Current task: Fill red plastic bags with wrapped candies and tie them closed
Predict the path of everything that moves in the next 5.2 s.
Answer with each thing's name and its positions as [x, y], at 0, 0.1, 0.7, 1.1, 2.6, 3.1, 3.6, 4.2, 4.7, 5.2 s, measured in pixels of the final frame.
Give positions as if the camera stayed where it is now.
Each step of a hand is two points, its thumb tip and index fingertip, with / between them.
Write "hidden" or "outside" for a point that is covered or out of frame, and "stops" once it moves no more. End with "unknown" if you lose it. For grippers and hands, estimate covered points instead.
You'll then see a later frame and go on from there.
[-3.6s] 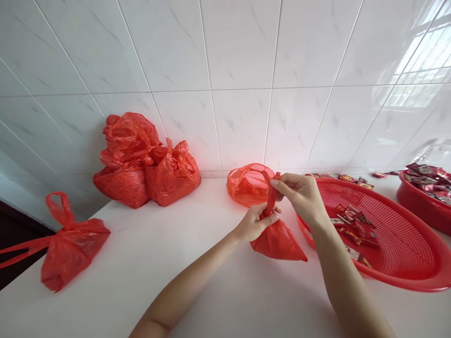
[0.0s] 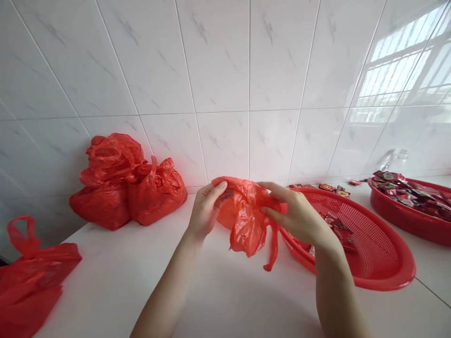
thin red plastic bag: [245, 216] [246, 212] [250, 202] [235, 195] [231, 219] [237, 206] [232, 213] [236, 243] [232, 242] [229, 245]
left hand: [228, 181]/[233, 188] [224, 180]/[225, 192] [219, 182]/[216, 172] [219, 186]/[217, 187] [228, 256]/[239, 214] [222, 232]/[223, 208] [209, 237]/[222, 207] [227, 257]/[232, 216] [220, 245]/[226, 219] [197, 242]/[210, 211]
right hand: [263, 207]/[255, 186] [269, 201]/[257, 195] [271, 184]/[284, 197] [275, 191]/[297, 203] [243, 209]/[251, 192] [271, 207]/[257, 175] [275, 214]/[258, 182] [268, 234]/[254, 216] [247, 267]/[239, 255] [258, 262]/[244, 260]

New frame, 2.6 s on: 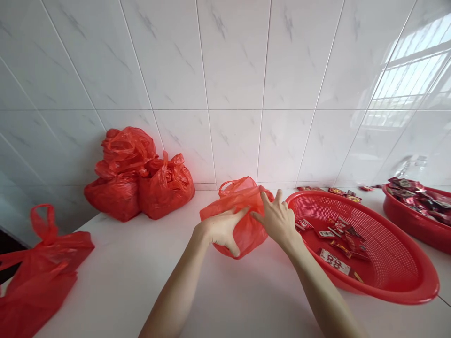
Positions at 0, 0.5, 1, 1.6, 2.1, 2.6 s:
thin red plastic bag: [241, 218] [246, 205] [242, 212] [246, 242] [240, 241] [238, 244]
left hand: [238, 255]/[249, 213] [232, 231]/[232, 206] [219, 235]/[232, 205] [237, 256]/[241, 215] [229, 243]/[234, 217] [206, 239]/[219, 208]
right hand: [253, 209]/[261, 192] [281, 208]/[268, 175] [286, 215]/[269, 182] [279, 235]/[264, 216] [255, 267]/[247, 254] [267, 263]/[251, 259]

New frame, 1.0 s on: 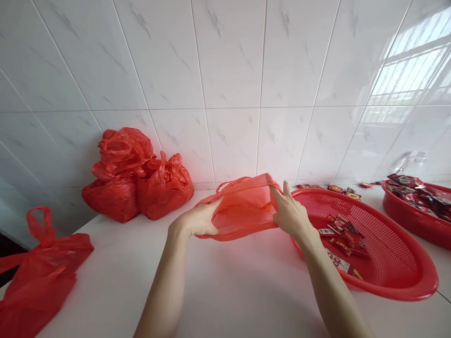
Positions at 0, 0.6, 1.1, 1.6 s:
thin red plastic bag: [241, 211] [245, 241] [240, 240] [237, 243]
left hand: [218, 234]/[231, 204] [236, 255]/[240, 214] [228, 243]/[233, 217] [205, 239]/[218, 208]
right hand: [285, 214]/[267, 181] [278, 234]/[263, 215] [255, 266]/[247, 253] [266, 262]/[251, 258]

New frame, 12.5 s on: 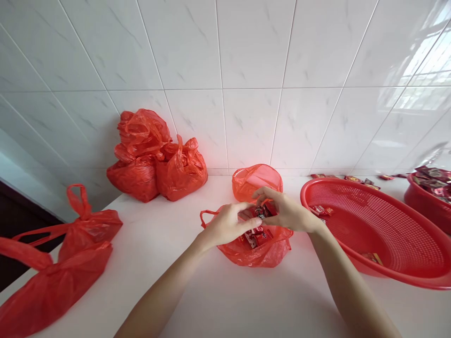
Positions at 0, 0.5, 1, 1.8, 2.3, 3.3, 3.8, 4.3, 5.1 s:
thin red plastic bag: [252, 242] [252, 242] [252, 242] [253, 240] [253, 237] [264, 215] [278, 262] [263, 218] [261, 232]
left hand: [261, 220]/[264, 211] [260, 208]/[257, 216] [265, 212]/[267, 208] [237, 241]/[230, 242] [228, 247]/[235, 228] [198, 180]/[194, 177] [282, 194]/[280, 182] [262, 171]/[262, 168] [256, 182]/[250, 179]
right hand: [261, 222]/[254, 203] [266, 206]/[268, 205] [259, 201]/[266, 205] [251, 212]/[263, 222] [287, 237]/[272, 227] [323, 170]/[329, 165] [291, 200]/[291, 191] [274, 196]/[266, 161] [254, 200]/[250, 199]

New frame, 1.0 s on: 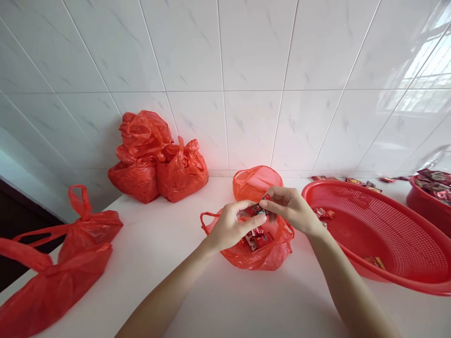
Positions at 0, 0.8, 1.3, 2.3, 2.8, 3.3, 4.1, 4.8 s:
thin red plastic bag: [254, 245] [254, 243] [254, 239] [264, 218] [277, 265] [263, 221] [261, 235] [263, 229]
handful of wrapped candies: [258, 225] [252, 234] [252, 234] hidden hidden hidden hidden hidden
left hand: [266, 214]/[267, 210] [238, 243]/[230, 244] [229, 249]/[235, 230] [199, 181]/[195, 179] [283, 197]/[282, 184] [263, 173]/[262, 170] [257, 184]/[251, 181] [259, 187]/[261, 177]
right hand: [260, 203]/[267, 207] [252, 214]/[264, 224] [288, 240]/[272, 229] [324, 172]/[330, 167] [293, 203]/[293, 193] [275, 198]/[267, 163] [255, 202]/[251, 201] [261, 187]/[268, 211]

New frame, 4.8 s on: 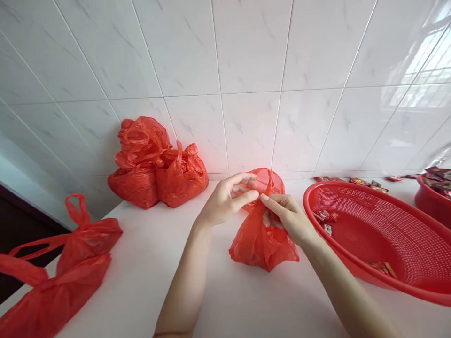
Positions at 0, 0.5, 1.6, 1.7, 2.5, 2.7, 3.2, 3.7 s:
thin red plastic bag: [263, 239] [274, 228] [267, 223] [269, 223] [255, 200] [252, 197] [268, 230] [274, 228]
left hand: [259, 192]/[260, 182] [260, 201]/[259, 197] [276, 197]/[282, 187] [277, 191]/[284, 188] [233, 164]/[229, 171] [228, 163]/[224, 172] [277, 186]/[274, 198] [276, 188]/[274, 191]
right hand: [260, 193]/[268, 217] [272, 186]/[267, 191] [284, 185]/[271, 181] [283, 186]/[269, 180] [293, 181]/[286, 181] [291, 176]/[284, 186] [276, 184]/[272, 193] [264, 206]/[263, 200]

